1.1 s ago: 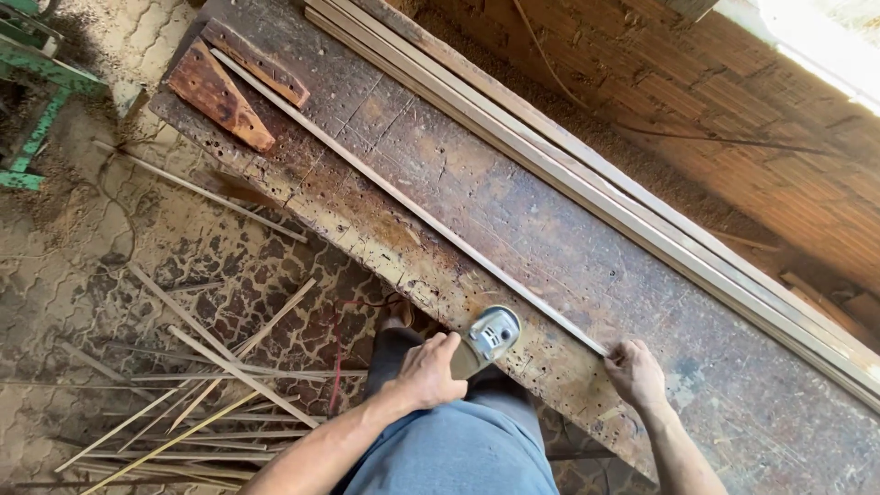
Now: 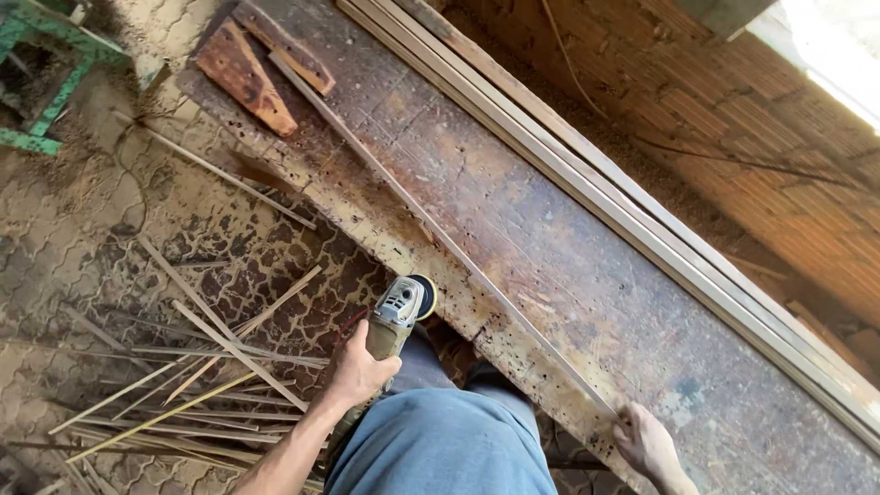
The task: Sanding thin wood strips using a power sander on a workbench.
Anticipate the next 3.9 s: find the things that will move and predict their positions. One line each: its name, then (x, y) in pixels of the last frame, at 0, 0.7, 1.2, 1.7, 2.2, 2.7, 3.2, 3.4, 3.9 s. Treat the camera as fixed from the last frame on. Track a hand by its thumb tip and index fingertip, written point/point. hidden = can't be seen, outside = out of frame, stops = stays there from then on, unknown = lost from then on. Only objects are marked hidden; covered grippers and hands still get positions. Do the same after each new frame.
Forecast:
power sander with yellow disc: (389, 330) (339, 321) (236, 145) (225, 69) (367, 200) (534, 358) (484, 309) (401, 222) (244, 96)
thin wood strip: (443, 237) (422, 201) (437, 223) (447, 239) (421, 209) (396, 178) (430, 216) (443, 232) (440, 236)
left hand: (393, 358)/(374, 327) (347, 344)/(333, 322) (245, 159)/(225, 136) (233, 86)/(215, 63) (364, 227)/(353, 196) (507, 390)/(514, 353) (466, 341)/(463, 307) (392, 252)/(382, 224) (253, 123)/(240, 100)
right hand: (616, 426)/(622, 419) (585, 358)/(594, 359) unknown

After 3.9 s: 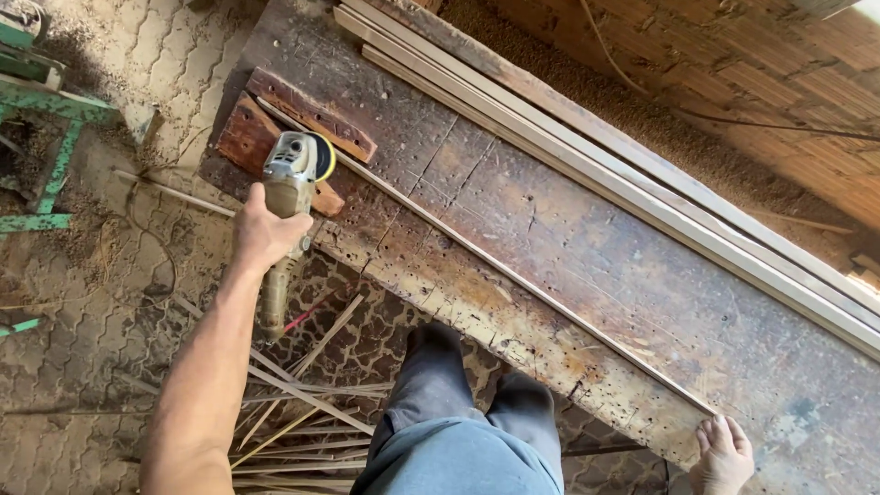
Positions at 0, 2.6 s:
thin wood strip: (484, 257) (597, 255)
right hand: (720, 417)/(724, 415) (688, 319)/(688, 304)

